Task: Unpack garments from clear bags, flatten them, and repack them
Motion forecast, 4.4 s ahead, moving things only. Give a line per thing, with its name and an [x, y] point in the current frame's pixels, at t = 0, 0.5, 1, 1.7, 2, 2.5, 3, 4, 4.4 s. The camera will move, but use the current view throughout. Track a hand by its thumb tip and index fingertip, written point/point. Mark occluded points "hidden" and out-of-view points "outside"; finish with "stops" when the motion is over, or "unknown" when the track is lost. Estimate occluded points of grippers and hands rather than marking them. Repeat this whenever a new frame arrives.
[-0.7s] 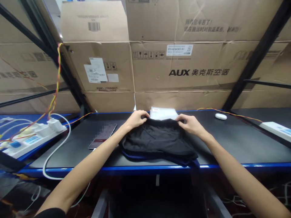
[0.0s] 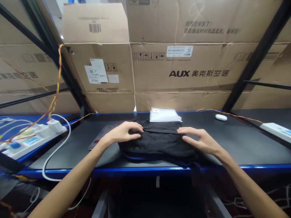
black garment: [160, 139] [159, 141] [158, 138] [148, 135] [149, 136] [166, 137] [161, 136] [174, 135] [170, 135]
left hand: [141, 136]/[143, 134] [135, 136]/[135, 139] [135, 129]/[135, 127] [130, 129]/[127, 130] [138, 123]/[136, 123] [167, 147]/[164, 143] [149, 134]/[139, 139] [168, 143]/[170, 133] [150, 141]/[152, 131]
right hand: [184, 139]/[178, 133] [188, 142]/[185, 144] [181, 136]/[184, 133] [150, 149]/[146, 139] [157, 145]/[152, 137] [176, 139]/[170, 132] [178, 139]/[173, 133] [189, 132]/[181, 125] [172, 144]/[165, 133]

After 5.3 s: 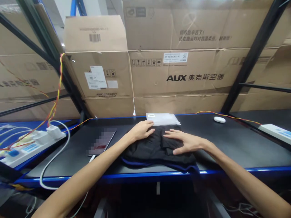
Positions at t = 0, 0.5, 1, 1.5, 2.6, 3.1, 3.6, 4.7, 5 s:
black garment: [169, 142] [171, 142] [172, 141] [174, 137] [157, 136] [154, 131] [153, 132] [154, 128] [155, 127]
clear plastic bag with label: [161, 119] [155, 125] [152, 126] [150, 125] [155, 124] [155, 125] [155, 125] stops
left hand: [154, 130]/[156, 127] [146, 136]/[154, 133] [148, 133]/[148, 136] [148, 133]/[148, 136] [144, 135]/[150, 134] [146, 137]/[150, 137] [145, 136]/[149, 137] [144, 135]/[148, 136] [141, 131]/[146, 130]
right hand: [175, 155]/[164, 136] [175, 149]/[165, 137] [176, 146]/[166, 137] [178, 141]/[170, 134] [162, 143]/[153, 136] [155, 134]/[155, 131] [155, 135]/[151, 131] [157, 138]/[153, 130] [174, 134]/[168, 128]

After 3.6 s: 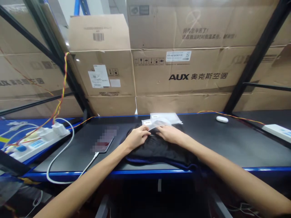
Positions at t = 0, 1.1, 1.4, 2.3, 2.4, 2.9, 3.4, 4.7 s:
black garment: [155, 130] [156, 126] [158, 126] [158, 124] [158, 124] [162, 126] [159, 127] [134, 118]
clear plastic bag with label: [157, 124] [157, 125] [158, 126] [156, 125] [156, 125] [161, 126] [157, 128] [133, 118]
left hand: [147, 134]/[151, 135] [146, 134]/[150, 135] [143, 130]/[148, 128] [168, 138]/[165, 135] [169, 136]/[168, 134] [160, 134]/[159, 135] [138, 134]/[141, 134] [142, 125]/[143, 120]
right hand: [157, 133]/[153, 130] [159, 136]/[155, 128] [176, 133]/[170, 127] [174, 134]/[170, 135] [173, 134]/[169, 135] [177, 134]/[172, 134] [178, 134]/[172, 134] [171, 140]/[166, 133]

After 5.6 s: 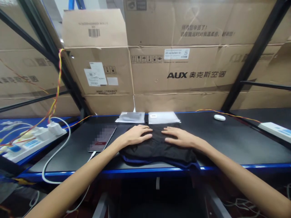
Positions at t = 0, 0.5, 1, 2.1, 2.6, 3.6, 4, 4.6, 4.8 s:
black garment: [158, 143] [159, 140] [158, 139] [159, 145] [159, 141] [148, 141] [167, 140] [161, 138] [161, 138]
left hand: [151, 136]/[153, 130] [150, 124]/[152, 121] [149, 121]/[151, 121] [133, 152]/[135, 150] [137, 133]/[137, 134] [134, 128]/[134, 128] [160, 142]/[164, 138] [148, 133]/[140, 137] [148, 138]/[138, 143]
right hand: [166, 140]/[162, 132] [173, 124]/[171, 124] [175, 124]/[171, 124] [189, 157]/[186, 156] [182, 139]/[184, 138] [156, 150]/[151, 139] [174, 142]/[170, 135] [176, 141]/[172, 134] [176, 142]/[172, 134]

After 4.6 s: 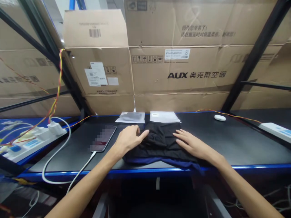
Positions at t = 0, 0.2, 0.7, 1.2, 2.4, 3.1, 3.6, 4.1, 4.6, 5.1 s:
black garment: [161, 139] [161, 139] [171, 137] [180, 142] [171, 141] [169, 140] [169, 140] [169, 139] [171, 138] [170, 132]
clear plastic bag with label: [164, 117] [164, 117] [164, 117] [164, 117] [164, 117] [163, 118] [153, 121] [153, 122] [156, 123] [154, 124]
left hand: [148, 133]/[141, 137] [148, 138]/[138, 144] [165, 131]/[164, 127] [183, 149]/[183, 137] [151, 122]/[154, 118] [149, 123]/[148, 125] [149, 132]/[149, 131] [146, 129]/[146, 133] [146, 130]/[150, 128] [148, 132]/[152, 128]
right hand: [177, 142]/[173, 134] [177, 142]/[173, 134] [193, 138]/[188, 131] [193, 139]/[188, 134] [172, 149]/[165, 135] [174, 149]/[165, 134] [175, 151]/[165, 135] [176, 144]/[166, 136] [176, 144]/[166, 137] [177, 136]/[168, 129]

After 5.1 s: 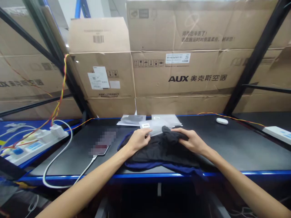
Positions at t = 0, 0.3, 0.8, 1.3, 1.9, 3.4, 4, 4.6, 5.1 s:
black garment: [172, 136] [158, 140] [158, 135] [156, 132] [156, 129] hidden [159, 127] [156, 128] [154, 127]
left hand: [149, 135]/[154, 131] [149, 137]/[157, 135] [150, 135]/[153, 134] [149, 134]/[152, 133] [148, 134]/[150, 134] [146, 135]/[149, 135] [146, 135]/[149, 135] [141, 132]/[147, 131] [139, 131]/[143, 131]
right hand: [179, 140]/[169, 132] [166, 146]/[155, 139] [161, 137]/[159, 134] [156, 133]/[158, 131] [155, 133]/[153, 130] unknown

